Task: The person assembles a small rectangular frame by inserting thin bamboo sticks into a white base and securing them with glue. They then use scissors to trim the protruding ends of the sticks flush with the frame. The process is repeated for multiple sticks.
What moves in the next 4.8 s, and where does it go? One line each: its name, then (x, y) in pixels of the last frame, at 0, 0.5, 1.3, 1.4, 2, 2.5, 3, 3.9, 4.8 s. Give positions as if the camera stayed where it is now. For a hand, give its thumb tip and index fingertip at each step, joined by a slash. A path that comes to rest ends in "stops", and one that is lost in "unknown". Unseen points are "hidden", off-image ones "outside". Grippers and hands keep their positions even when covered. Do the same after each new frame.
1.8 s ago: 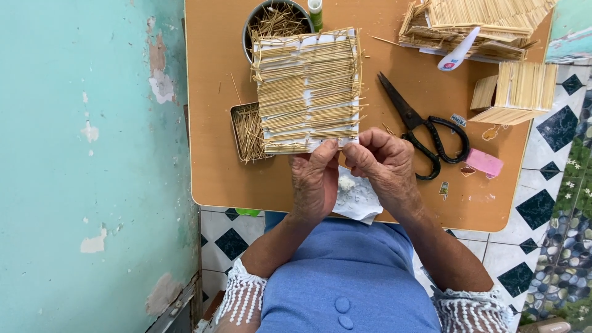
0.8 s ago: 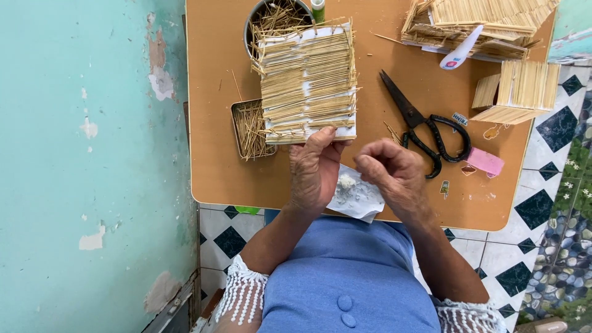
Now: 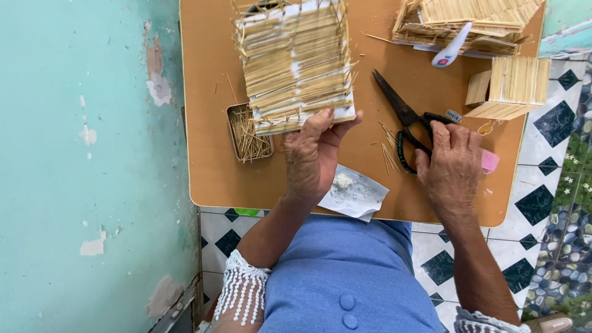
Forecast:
bamboo stick frame on white base: (296, 65) (299, 64) (306, 54) (306, 54) (308, 61) (314, 64) (319, 63) (324, 66) (317, 70)
large black scissors: (414, 120) (414, 122) (466, 140) (466, 142) (426, 112) (423, 111) (426, 112) (443, 102) (397, 90)
left hand: (328, 112)/(331, 114) (330, 104)/(322, 95) (335, 91)/(342, 99) (333, 92)/(343, 100) (338, 100)/(343, 111) (342, 104)/(344, 112) (348, 104)/(346, 99) (351, 106)/(354, 109) (347, 113)/(344, 131)
right hand: (420, 150)/(436, 121) (427, 154)/(436, 124) (465, 167)/(522, 106) (439, 174)/(483, 103) (426, 156)/(440, 74) (432, 150)/(438, 69) (435, 149)/(439, 75) (449, 130)/(453, 81) (367, 109)/(375, 85)

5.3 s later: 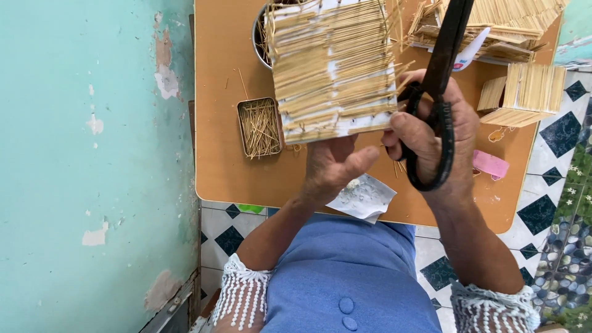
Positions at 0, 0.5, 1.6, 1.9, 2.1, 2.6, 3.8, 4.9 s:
bamboo stick frame on white base: (333, 70) (330, 94) (312, 104) (292, 79) (288, 72) (285, 78) (268, 64) (271, 39)
large black scissors: (435, 91) (443, 98) (431, 105) (387, 151) (379, 157) (364, 154) (393, 147) (436, 86)
left hand: (379, 151)/(365, 104) (329, 207)/(333, 142) (302, 122)/(304, 104) (277, 99)/(281, 95) (271, 87)/(280, 81) (270, 92)/(279, 86) (247, 85)/(254, 75) (245, 46)/(252, 43)
right hand: (391, 117)/(400, 85) (404, 131)/(408, 96) (424, 117)/(397, 99) (424, 162)/(343, 152) (419, 169)/(330, 164) (387, 172)/(316, 162) (400, 175)/(359, 148) (425, 147)/(450, 56)

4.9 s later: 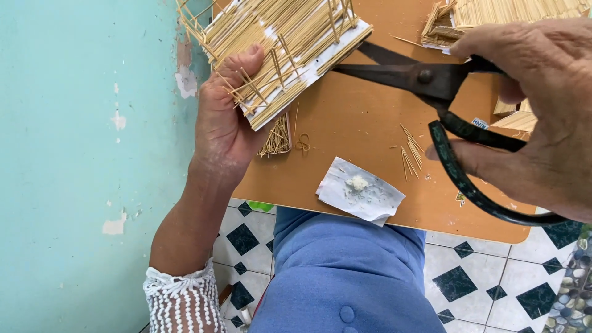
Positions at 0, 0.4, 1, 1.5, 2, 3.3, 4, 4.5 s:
bamboo stick frame on white base: (282, 42) (285, 45) (290, 47) (292, 49) (297, 53) (314, 61) (331, 71) (331, 69)
large black scissors: (446, 89) (442, 88) (458, 88) (434, 88) (432, 90) (439, 104) (449, 121) (448, 117)
left hand: (257, 48)/(264, 45) (264, 52)/(269, 49) (272, 56)/(276, 54) (273, 58)/(278, 56) (280, 64)/(285, 64) (297, 73)/(284, 58) (318, 84)/(304, 64) (318, 84)/(299, 68)
right hand: (434, 150)/(461, 58) (429, 150)/(458, 58) (450, 152)/(471, 58) (427, 147)/(449, 59) (421, 143)/(448, 66) (436, 141)/(450, 87) (474, 130)/(470, 103) (432, 149)/(460, 99)

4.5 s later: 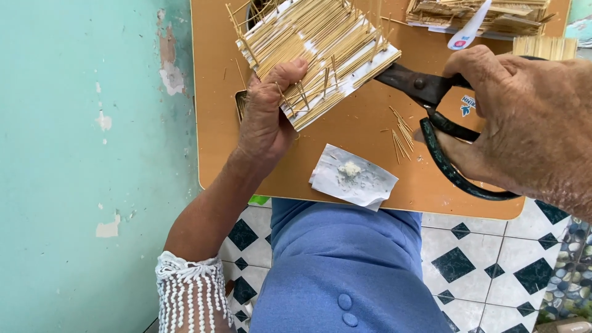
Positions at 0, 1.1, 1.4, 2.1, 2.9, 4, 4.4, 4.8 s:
bamboo stick frame on white base: (315, 51) (338, 65) (336, 55) (321, 32) (324, 41) (320, 69) (321, 75) (321, 83)
large black scissors: (438, 93) (453, 105) (463, 94) (469, 64) (460, 79) (419, 81) (419, 75) (419, 75)
left hand: (302, 66)/(283, 52) (326, 77)/(313, 66) (324, 68)/(311, 51) (299, 46)/(308, 44) (308, 56)/(306, 52) (305, 80)/(308, 68) (310, 90)/(311, 86) (316, 111)/(312, 107)
right hand: (422, 128)/(448, 74) (445, 125)/(474, 89) (429, 141)/(471, 74) (459, 156)/(468, 31) (440, 159)/(465, 42) (425, 99)/(431, 72) (421, 84)/(426, 84) (376, 83)/(396, 80)

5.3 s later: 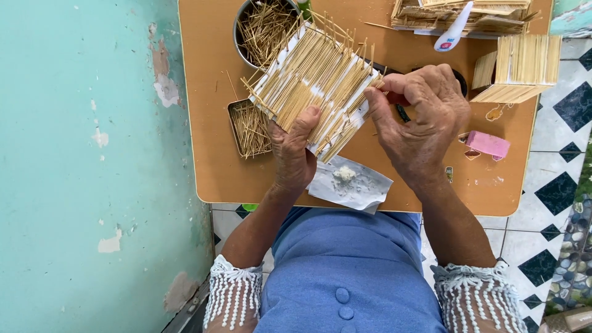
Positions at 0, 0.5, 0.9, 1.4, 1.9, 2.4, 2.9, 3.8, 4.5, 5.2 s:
bamboo stick frame on white base: (315, 91) (316, 91) (315, 92) (317, 76) (319, 72) (337, 98) (338, 97) (329, 89) stops
left hand: (319, 121)/(316, 112) (320, 121)/(305, 112) (316, 116)/(310, 112) (309, 97)/(291, 86) (314, 92)/(296, 68) (338, 112)/(336, 106) (323, 118)/(320, 107) (358, 122)/(356, 115) (366, 96)/(364, 100) (364, 92)/(362, 96)
right hand: (368, 80)/(379, 90) (371, 78)/(382, 89) (367, 80)/(379, 92) (374, 67)/(392, 80) (375, 60)/(394, 77) (377, 99)/(384, 103) (374, 97)/(381, 100) (363, 99)/(369, 103) (368, 97)/(369, 102) (369, 98)/(370, 102)

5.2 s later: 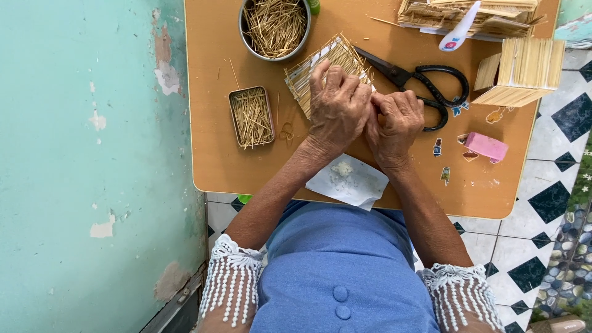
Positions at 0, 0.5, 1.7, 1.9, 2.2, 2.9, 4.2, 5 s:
bamboo stick frame on white base: (329, 82) (331, 82) (331, 85) (331, 86) (331, 87) (331, 86) (332, 108) (329, 103)
left hand: (367, 89)/(364, 93) (368, 92)/(368, 92) (320, 84)/(326, 73) (298, 120)/(295, 104) (295, 146)/(286, 122) (307, 140)/(295, 116) (320, 146)/(316, 132) (313, 139)/(314, 138)

